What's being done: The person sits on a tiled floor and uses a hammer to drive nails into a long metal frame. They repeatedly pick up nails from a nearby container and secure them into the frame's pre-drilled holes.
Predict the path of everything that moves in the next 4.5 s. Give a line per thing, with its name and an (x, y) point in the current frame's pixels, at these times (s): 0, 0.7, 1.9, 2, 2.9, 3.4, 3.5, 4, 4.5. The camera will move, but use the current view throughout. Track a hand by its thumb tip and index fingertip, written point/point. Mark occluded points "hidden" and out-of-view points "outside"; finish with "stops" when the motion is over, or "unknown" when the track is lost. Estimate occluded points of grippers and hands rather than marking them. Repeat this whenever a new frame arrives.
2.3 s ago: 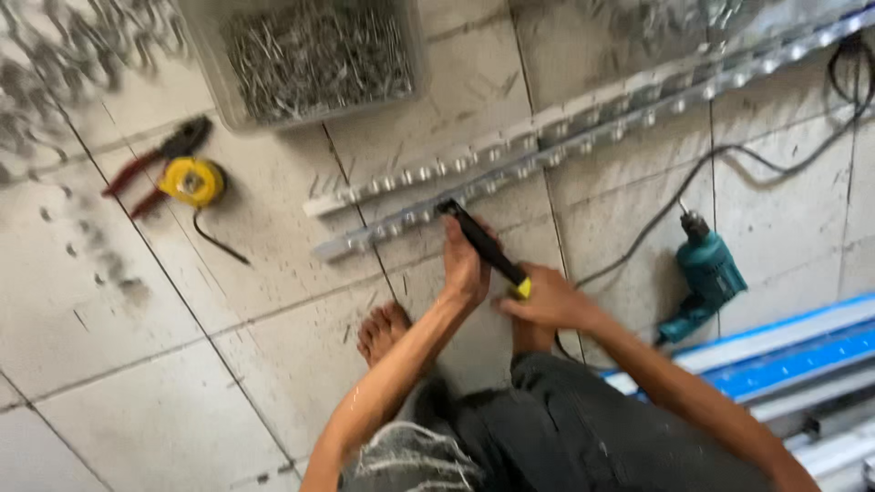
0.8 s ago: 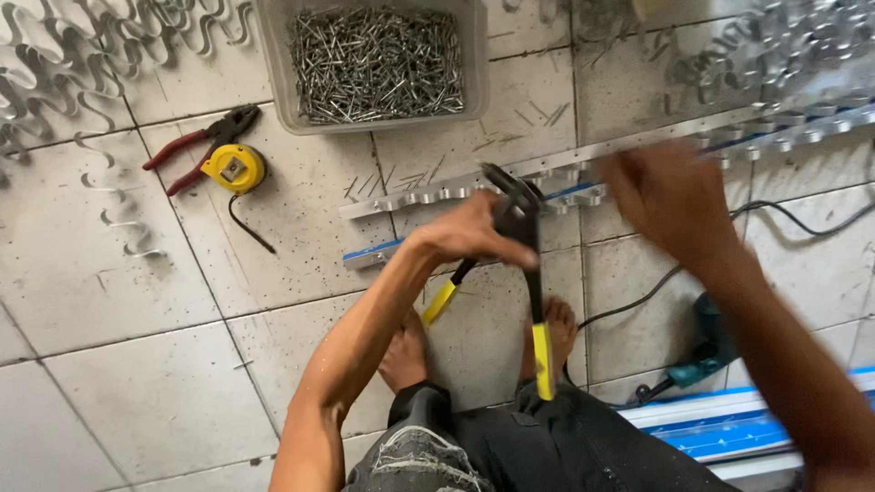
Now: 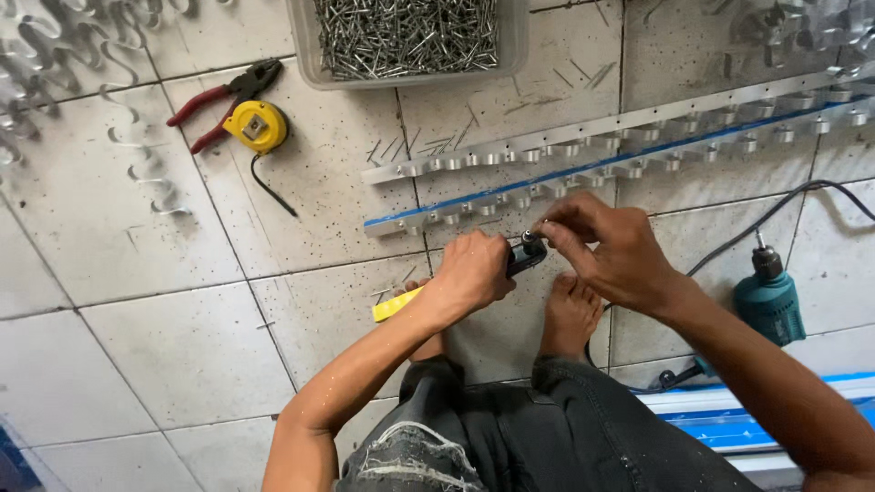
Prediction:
black hand riveter with yellow grips: (492, 267) (494, 289) (576, 234) (574, 232) (530, 247) (534, 255) stops
small silver rivet: (535, 231) (539, 267) hidden hidden hidden hidden hidden hidden hidden
left hand: (510, 286)/(495, 261) (520, 305)/(501, 285) (522, 197)/(528, 191) (517, 197)/(524, 187) (515, 216)/(538, 231) (488, 216)/(527, 229) (484, 211)/(524, 222) (489, 212)/(531, 224) (490, 212)/(532, 226)
right hand: (546, 222)/(545, 213) (542, 269)/(532, 260) (582, 257)/(591, 229) (574, 257)/(585, 233) (539, 293)/(548, 209) (550, 309)/(568, 318) (534, 310)/(565, 251) (555, 308)/(575, 324) (547, 304)/(564, 300)

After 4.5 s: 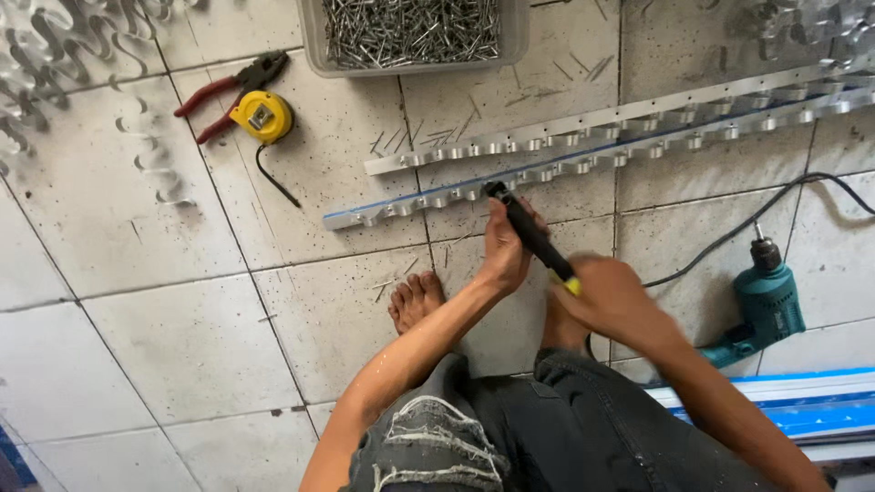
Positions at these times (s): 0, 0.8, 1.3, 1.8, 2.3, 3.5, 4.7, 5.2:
black hand riveter with yellow grips: (536, 239) (560, 243) (562, 250) (501, 273) (482, 264) (646, 254) (545, 226) (549, 215)
long metal rail with blue film and wavy strip: (602, 157) (602, 157) (602, 157) (602, 157) (602, 157) (615, 167) (582, 172) (585, 175)
small silver rivet: hidden hidden hidden hidden (523, 223) (601, 179) hidden hidden
left hand: (490, 199)/(532, 213) (591, 214)/(594, 245) (559, 272)/(542, 257) (499, 294)/(483, 277) (495, 278)/(478, 261) (497, 203)/(503, 166) (487, 196)/(495, 183) (487, 192)/(492, 182)
right hand: (547, 290)/(564, 286) (541, 292)/(553, 300) outside outside (536, 202)/(533, 202) (614, 264)/(615, 238) (542, 246)/(553, 225) (549, 235)/(555, 209)

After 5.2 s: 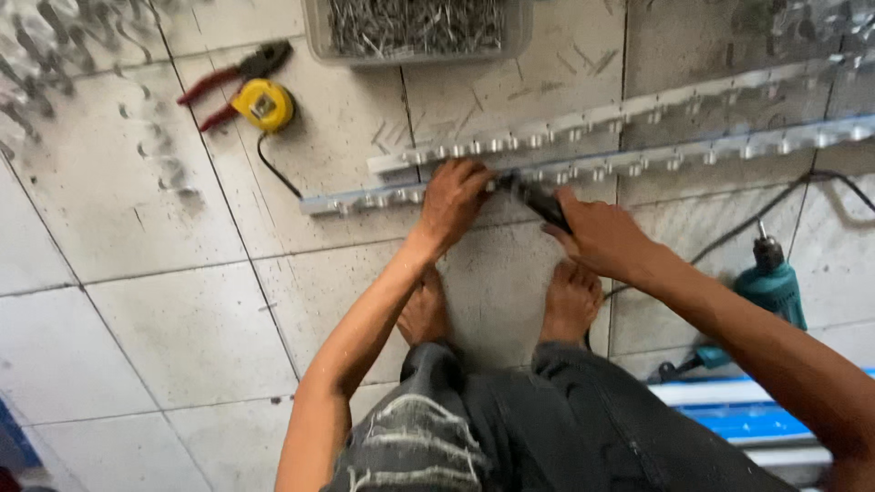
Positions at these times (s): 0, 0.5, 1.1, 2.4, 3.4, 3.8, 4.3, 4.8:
black hand riveter with yellow grips: (550, 209) (530, 223) (529, 230) (529, 227) (505, 235) (469, 247) (476, 259) (565, 272)
left hand: (489, 185)/(494, 175) (494, 188)/(536, 203) (483, 196)/(525, 209) (481, 183)/(530, 201) (520, 266)/(508, 243) (480, 269)/(453, 252) (497, 275)/(479, 257) (561, 283)/(545, 228)
right hand: (550, 229)/(556, 203) (533, 271)/(557, 184) (522, 282)/(559, 272) (536, 275)/(546, 262) (415, 23)/outside (439, 2)/(439, 7) (527, 219)/(530, 213) (517, 300)/(517, 289)

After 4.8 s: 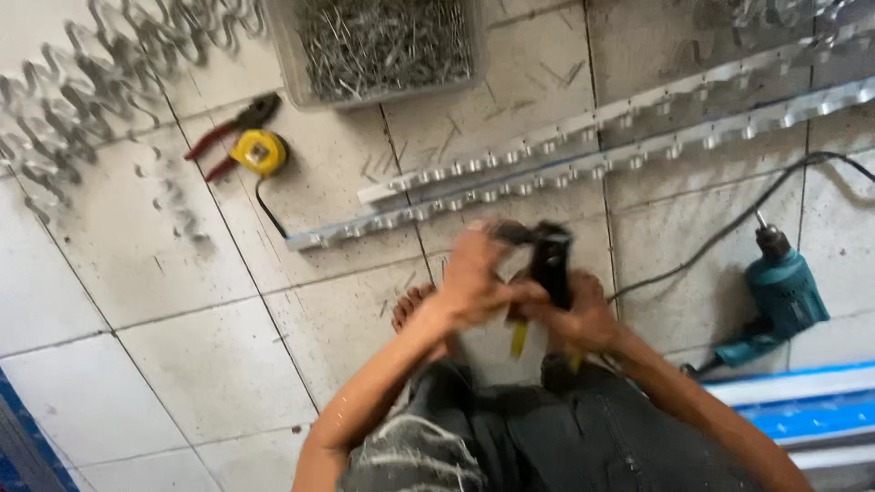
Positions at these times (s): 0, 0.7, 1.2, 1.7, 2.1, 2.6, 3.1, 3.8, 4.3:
black hand riveter with yellow grips: (550, 280) (548, 232) (547, 212) (517, 226) (525, 234) (525, 232) (527, 232) (523, 232) (493, 240)
left hand: (545, 291)/(523, 239) (498, 189)/(496, 187) (488, 183)/(492, 183) (487, 195)/(523, 207) (482, 197)/(521, 214) (482, 195)/(513, 215) (478, 195)/(518, 208) (458, 197)/(519, 193) (475, 219)/(514, 212)
right hand: (508, 312)/(508, 301) (536, 244)/(547, 226) (546, 234)/(556, 207) (537, 267)/(529, 180) (540, 275)/(559, 279) (534, 274)/(548, 265) (536, 273)/(552, 274) (536, 275)/(549, 275) (496, 296)/(523, 311)

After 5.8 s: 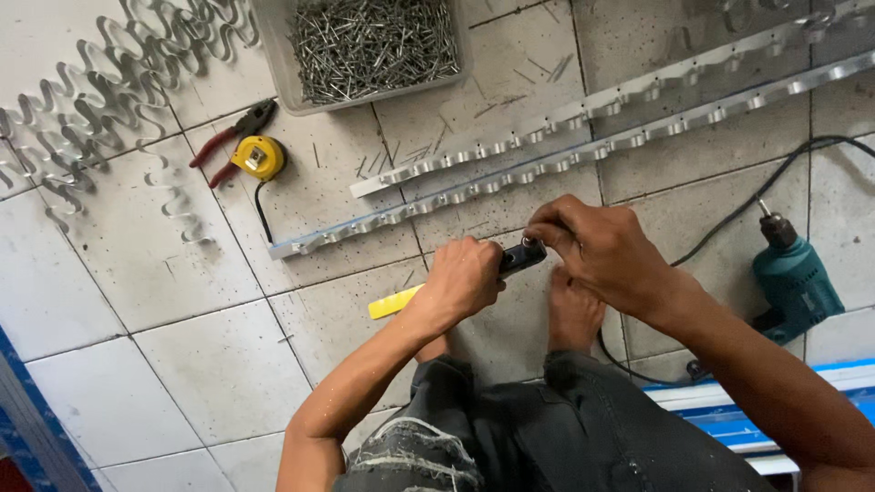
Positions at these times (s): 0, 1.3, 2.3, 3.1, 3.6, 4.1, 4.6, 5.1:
black hand riveter with yellow grips: (485, 269) (545, 221) (528, 229) (523, 223) (517, 229) (524, 230) (515, 224) (509, 226)
small silver rivet: (528, 236) (493, 180) hidden hidden hidden hidden hidden hidden
left hand: (496, 282)/(484, 269) (496, 183)/(498, 173) (486, 199)/(516, 189) (476, 186)/(515, 192) (470, 190)/(518, 205) (474, 192)/(519, 209) (465, 196)/(519, 213) (471, 193)/(507, 220)
right hand: (534, 227)/(535, 223) (535, 237)/(551, 213) (538, 284)/(548, 266) (534, 276)/(564, 278) (532, 273)/(546, 276) (542, 274)/(554, 283) (536, 266)/(545, 267) (500, 293)/(547, 225)

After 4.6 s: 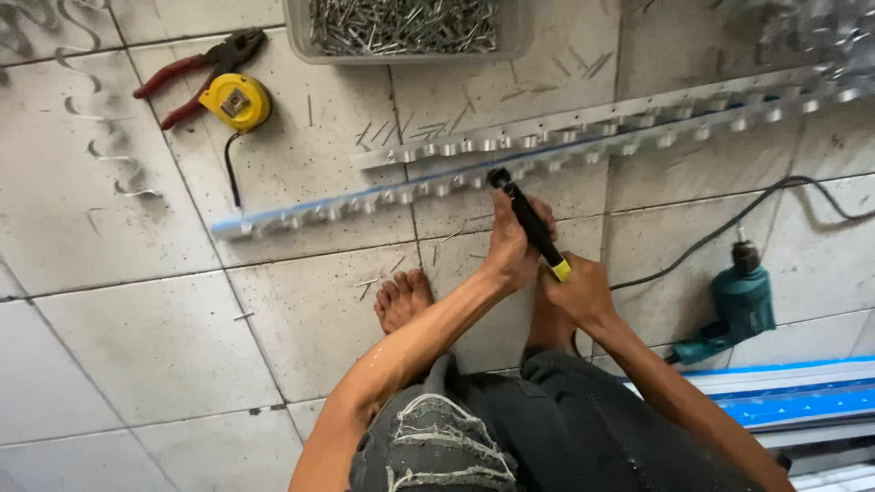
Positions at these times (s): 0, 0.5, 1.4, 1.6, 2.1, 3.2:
left hand: (489, 191)/(543, 218) (494, 189)/(528, 223) (478, 182)/(532, 218) (485, 182)/(525, 222) (474, 185)/(528, 223) (476, 189)/(533, 223)
right hand: (543, 271)/(551, 272) (521, 303)/(566, 233) (518, 265)/(536, 271) (536, 305)/(560, 301) (521, 269)/(539, 270) (529, 314)/(554, 246)

